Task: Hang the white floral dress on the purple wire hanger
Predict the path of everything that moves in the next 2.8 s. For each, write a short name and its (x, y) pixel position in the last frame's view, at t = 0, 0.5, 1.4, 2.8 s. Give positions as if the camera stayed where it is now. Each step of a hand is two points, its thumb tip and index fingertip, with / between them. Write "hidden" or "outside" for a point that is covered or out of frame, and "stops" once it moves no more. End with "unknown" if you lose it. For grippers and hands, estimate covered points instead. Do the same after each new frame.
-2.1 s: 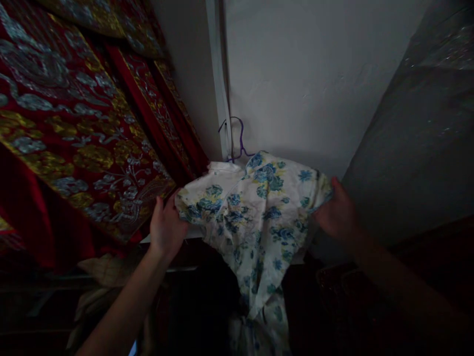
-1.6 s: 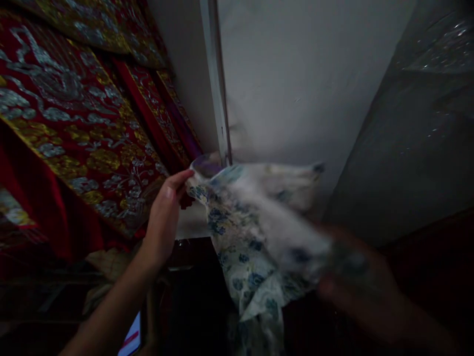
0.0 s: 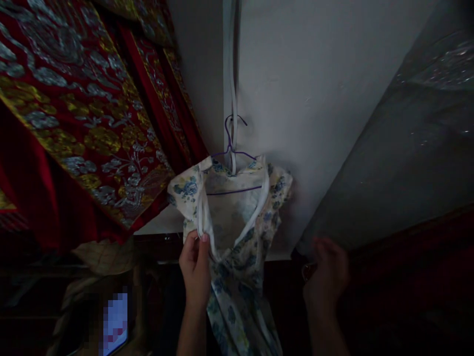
white floral dress: (233, 252) (214, 249) (219, 245) (245, 241)
left hand: (206, 233)/(207, 235) (207, 265)/(209, 260) (229, 276)/(224, 257) (236, 232)/(233, 209)
right hand: (313, 233)/(314, 233) (228, 262)/(229, 266) (238, 277)/(241, 289) (245, 187)/(247, 192)

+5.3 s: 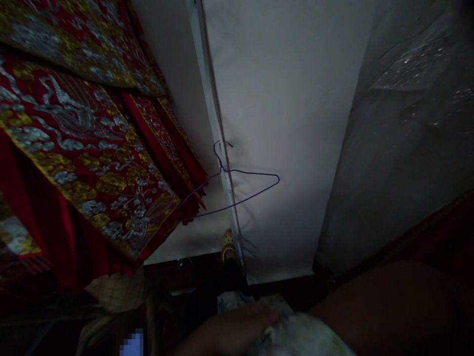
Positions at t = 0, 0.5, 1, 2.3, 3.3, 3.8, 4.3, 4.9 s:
white floral dress: (293, 331) (246, 294) (247, 276) (238, 258) (260, 238) (252, 233) (245, 230) (259, 222)
purple wire hanger: (224, 188) (224, 188) (224, 188) (230, 187) (224, 175) (222, 177) (224, 178) (219, 169)
left hand: (278, 308)/(285, 332) (202, 247)/(195, 260) (201, 294)/(207, 280) (178, 236)/(179, 238) (192, 197)/(199, 189) (200, 194)/(203, 191) (190, 200)/(188, 203) (206, 183)/(206, 181)

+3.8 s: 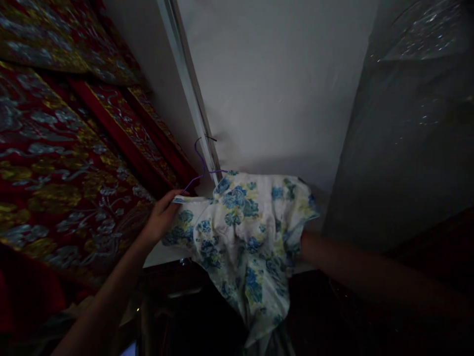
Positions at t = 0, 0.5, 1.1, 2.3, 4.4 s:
white floral dress: (244, 242) (235, 240) (250, 233) (230, 263) (224, 279)
purple wire hanger: (209, 178) (208, 181) (201, 170) (237, 190) (221, 180)
left hand: (183, 200)/(188, 196) (171, 208)/(170, 210) (187, 187)/(188, 185) (177, 245)/(200, 241) unknown

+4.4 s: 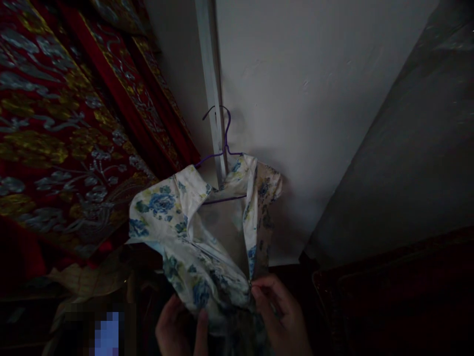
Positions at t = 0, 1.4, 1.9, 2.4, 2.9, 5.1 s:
white floral dress: (218, 262) (236, 244) (234, 249) (237, 261) (239, 303) hidden
purple wire hanger: (224, 168) (224, 168) (224, 168) (222, 177) (231, 163) hidden
right hand: (254, 287)/(250, 292) (242, 193)/(249, 200) (240, 206)/(239, 211) (246, 270)/(246, 248) (262, 280)/(232, 279) unknown

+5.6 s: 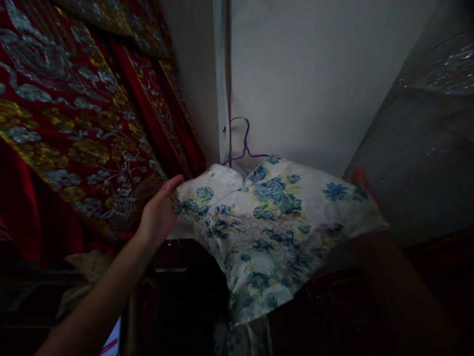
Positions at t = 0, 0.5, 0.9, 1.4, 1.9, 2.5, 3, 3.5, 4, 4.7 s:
white floral dress: (259, 232) (255, 250) (224, 317) (242, 241) (239, 250) (235, 248) (237, 244) (251, 240) (242, 248) (257, 255)
purple wire hanger: (246, 158) (235, 156) (215, 261) (207, 166) (226, 177) (226, 177) (226, 177) (226, 177) (226, 177) (238, 181)
left hand: (172, 183)/(182, 178) (185, 174)/(201, 177) (211, 282)/(221, 285) (176, 197)/(175, 188) (234, 280)/(238, 281) (223, 301)/(230, 287) (219, 256)/(225, 256) (214, 173)/(219, 174) (223, 185)/(227, 186) (208, 180)/(184, 167)
right hand: (354, 168)/(315, 194) (336, 257)/(282, 205) (269, 217)/(264, 204) (281, 139)/(281, 156) (303, 190)/(305, 187) (227, 293)/(226, 278) (238, 282)/(236, 286) (259, 284)/(256, 285) (229, 182)/(231, 191) (360, 200)/(362, 205)

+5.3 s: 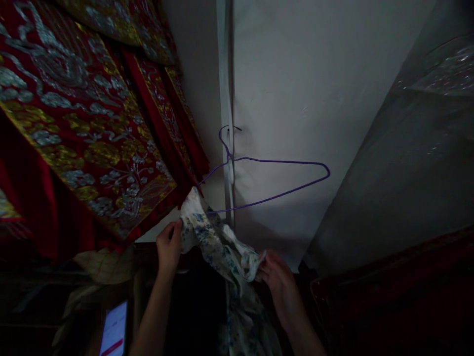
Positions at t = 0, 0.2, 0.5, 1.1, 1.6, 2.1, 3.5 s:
white floral dress: (233, 272) (224, 269) (244, 289) (258, 283) (228, 271) (240, 257) (241, 232)
purple wire hanger: (241, 181) (228, 178) (228, 178) (228, 178) (228, 178) (235, 181) (222, 164)
left hand: (183, 221)/(184, 229) (191, 236)/(197, 239) (237, 259)/(235, 274) (223, 282)/(225, 275) (187, 245)/(184, 259) (173, 218)/(178, 219) (185, 175)/(185, 178)
right hand: (266, 255)/(261, 257) (243, 257)/(246, 246) (240, 251)/(227, 248) (291, 258)/(280, 242) (265, 199)/(258, 188) (261, 202)/(263, 207) (299, 184)/(280, 186)

